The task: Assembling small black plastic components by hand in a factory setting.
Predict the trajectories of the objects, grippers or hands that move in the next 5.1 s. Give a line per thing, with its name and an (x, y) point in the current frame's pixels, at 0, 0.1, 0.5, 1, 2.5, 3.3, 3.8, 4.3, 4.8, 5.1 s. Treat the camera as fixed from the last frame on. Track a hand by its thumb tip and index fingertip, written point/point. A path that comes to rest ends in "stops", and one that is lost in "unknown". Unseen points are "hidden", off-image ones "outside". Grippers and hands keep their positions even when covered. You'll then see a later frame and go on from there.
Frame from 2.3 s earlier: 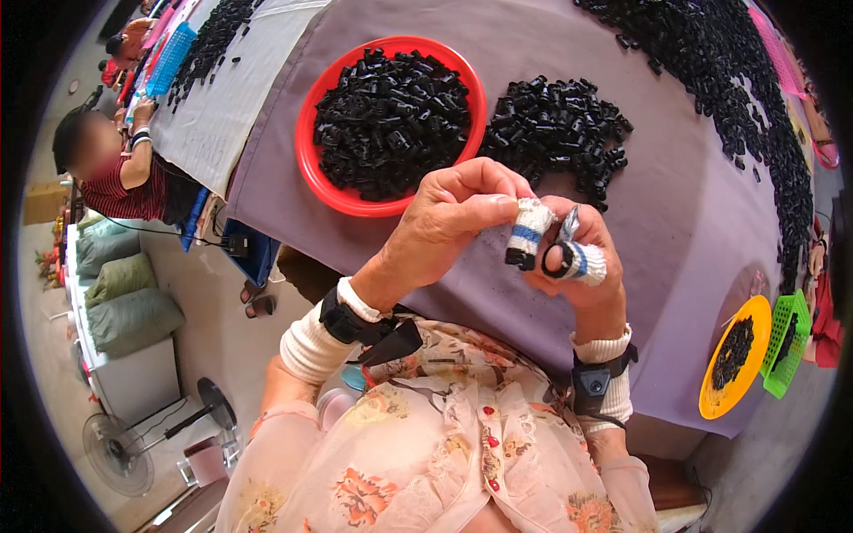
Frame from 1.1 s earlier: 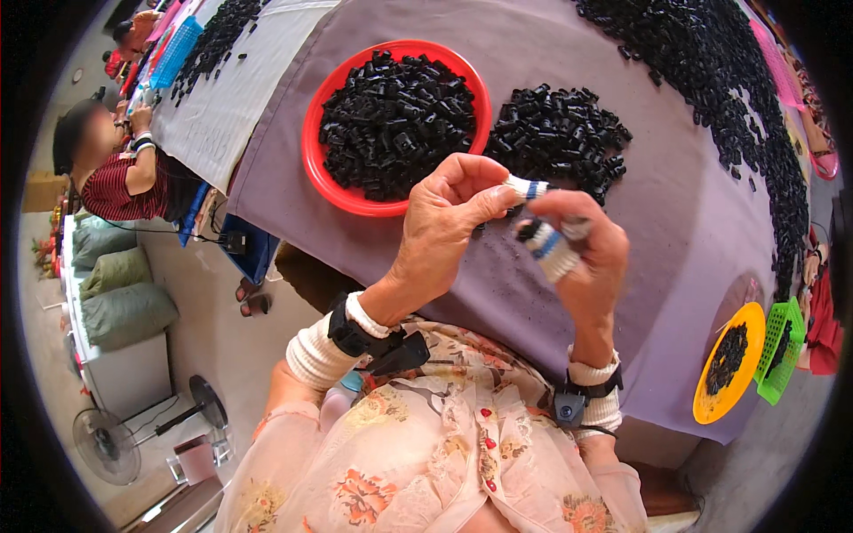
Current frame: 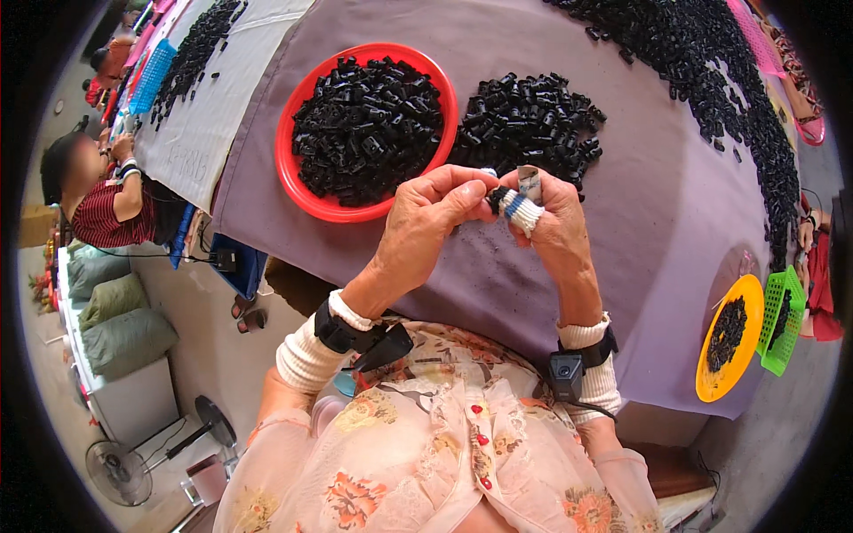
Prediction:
small metal trimming blade: (529, 183) (531, 180) (542, 179) (539, 187) (500, 209) (477, 214) (479, 216) (542, 199) (512, 200) (512, 208)
left hand: (475, 186)/(490, 179) (475, 187)/(489, 178) (484, 194)/(487, 180) (483, 183)/(486, 183) (471, 185)/(480, 176) (463, 193)/(479, 172) (471, 184)/(473, 167) (424, 152)/(479, 179) (436, 176)/(462, 194) (431, 184)/(466, 185)
right hand: (495, 197)/(498, 196) (501, 190)/(500, 193) (505, 193)/(502, 192) (502, 196)/(507, 190) (483, 227)/(482, 199) (472, 229)/(471, 207) (470, 230)/(471, 205) (503, 214)/(505, 198) (468, 222)/(471, 186) (472, 225)/(473, 193)

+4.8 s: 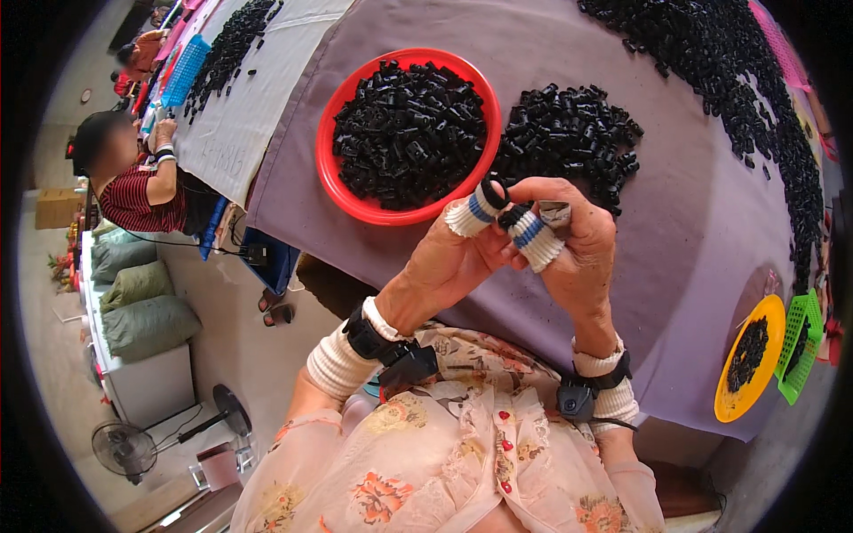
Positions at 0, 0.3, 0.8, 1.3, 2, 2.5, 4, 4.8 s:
small metal trimming blade: (554, 212) (554, 220) (561, 229) (591, 203) (578, 209) (476, 237) (579, 215) (566, 203)
left hand: (480, 184)/(505, 203) (476, 192)/(509, 194) (477, 207)/(506, 202) (456, 193)/(482, 216) (469, 203)/(468, 228) (489, 220)/(487, 206) (508, 225)/(520, 212) (516, 230)/(520, 198)
right hand: (511, 231)/(516, 196) (514, 234)/(518, 203) (511, 244)/(526, 213) (557, 217)/(556, 202) (539, 220)/(540, 202) (479, 249)/(481, 230) (564, 228)/(563, 217) (548, 224)/(539, 200)

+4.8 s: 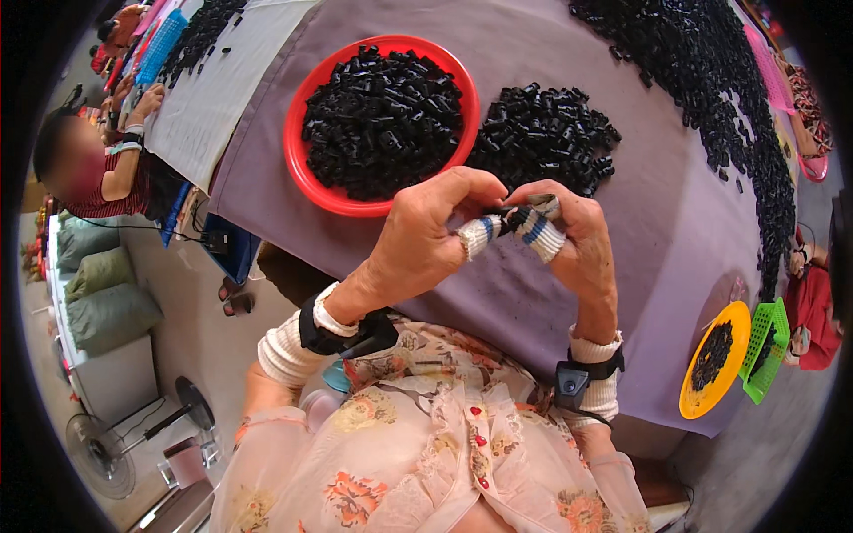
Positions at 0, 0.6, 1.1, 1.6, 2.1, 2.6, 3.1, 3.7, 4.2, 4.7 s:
small metal trimming blade: (542, 204) (546, 213) (545, 213) (549, 212) (572, 195) (559, 180) (557, 208) (562, 200) (552, 197) (554, 208)
small black plastic component: (498, 213) (493, 193) (492, 194) (496, 196) (496, 201) (502, 213) (503, 200) (512, 197) (506, 194) (506, 194)
left hand: (491, 228)/(498, 196) (466, 183)/(491, 163) (459, 179)/(491, 165) (462, 185)/(493, 172) (460, 177)/(499, 175) (469, 184)/(504, 180) (470, 175)/(501, 167) (485, 188)/(511, 158) (477, 178)/(502, 162) (470, 179)/(502, 166)
right hand: (522, 223)/(516, 199) (491, 216)/(510, 194) (485, 215)/(512, 196) (489, 220)/(510, 204) (516, 214)/(534, 191) (516, 195)/(527, 194) (499, 223)/(526, 198) (530, 214)/(518, 212) (525, 210)/(519, 209) (502, 223)/(521, 213)

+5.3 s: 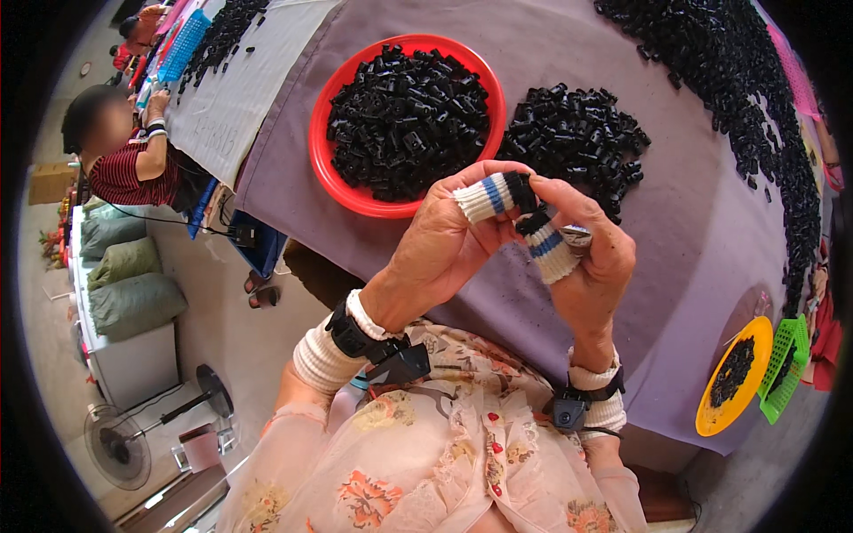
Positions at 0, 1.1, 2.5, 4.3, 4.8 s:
small metal trimming blade: (576, 236) (578, 231) (560, 204) (543, 213) (548, 203)
left hand: (492, 182)/(521, 163) (497, 176)/(522, 159) (498, 176)/(530, 171) (498, 182)/(524, 174) (500, 182)/(530, 178)
right hand: (537, 232)/(542, 180) (536, 220)/(554, 190) (510, 241)/(540, 218) (504, 239)/(526, 226) (506, 245)/(538, 219)

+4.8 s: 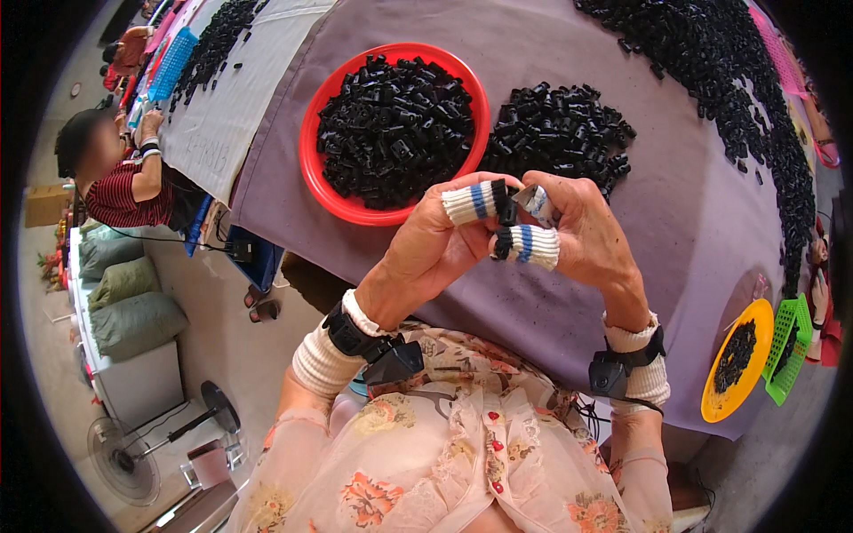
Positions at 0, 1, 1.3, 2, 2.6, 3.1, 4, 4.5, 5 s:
small metal trimming blade: (534, 201) (535, 214) (540, 205) (554, 172) (534, 200) stops
left hand: (485, 184)/(515, 178) (476, 187)/(509, 173) (466, 182)/(505, 169) (471, 181)/(507, 174) (478, 181)/(511, 174) (481, 182)/(510, 175) (485, 183)/(512, 175) (483, 186)/(508, 180) (474, 186)/(505, 176)
right hand: (494, 245)/(526, 218) (497, 253)/(517, 222) (498, 246)/(523, 222) (523, 197)/(528, 208) (499, 251)/(523, 222) stops

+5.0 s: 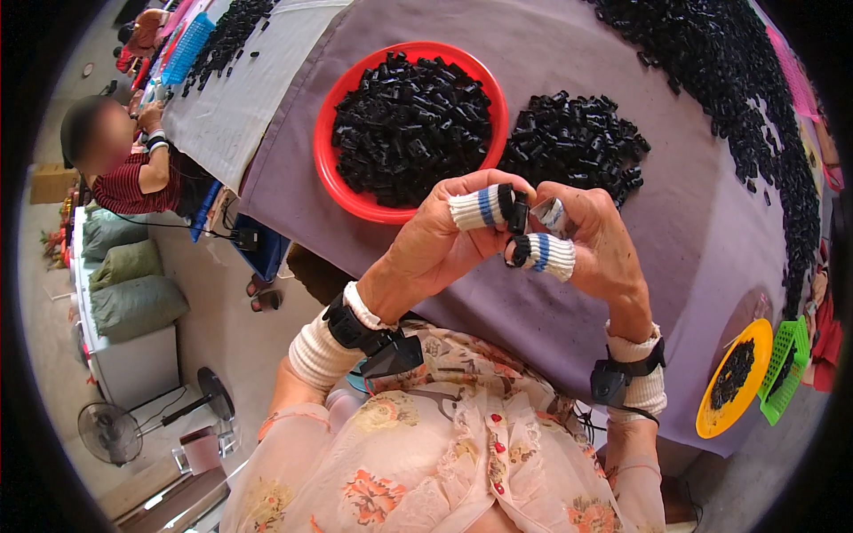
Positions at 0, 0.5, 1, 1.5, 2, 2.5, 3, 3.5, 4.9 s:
small black plastic component: (518, 217) (517, 217) (517, 217) (518, 220) (519, 219) (524, 219) (518, 220) (476, 183) hidden
left hand: (493, 192)/(524, 184) (496, 193)/(525, 183) (496, 191)/(527, 182) (492, 191)/(521, 185) (497, 195)/(525, 185) (500, 192)/(526, 187) (500, 193)/(523, 185) (440, 157)/(472, 150) (373, 158)/(409, 173)

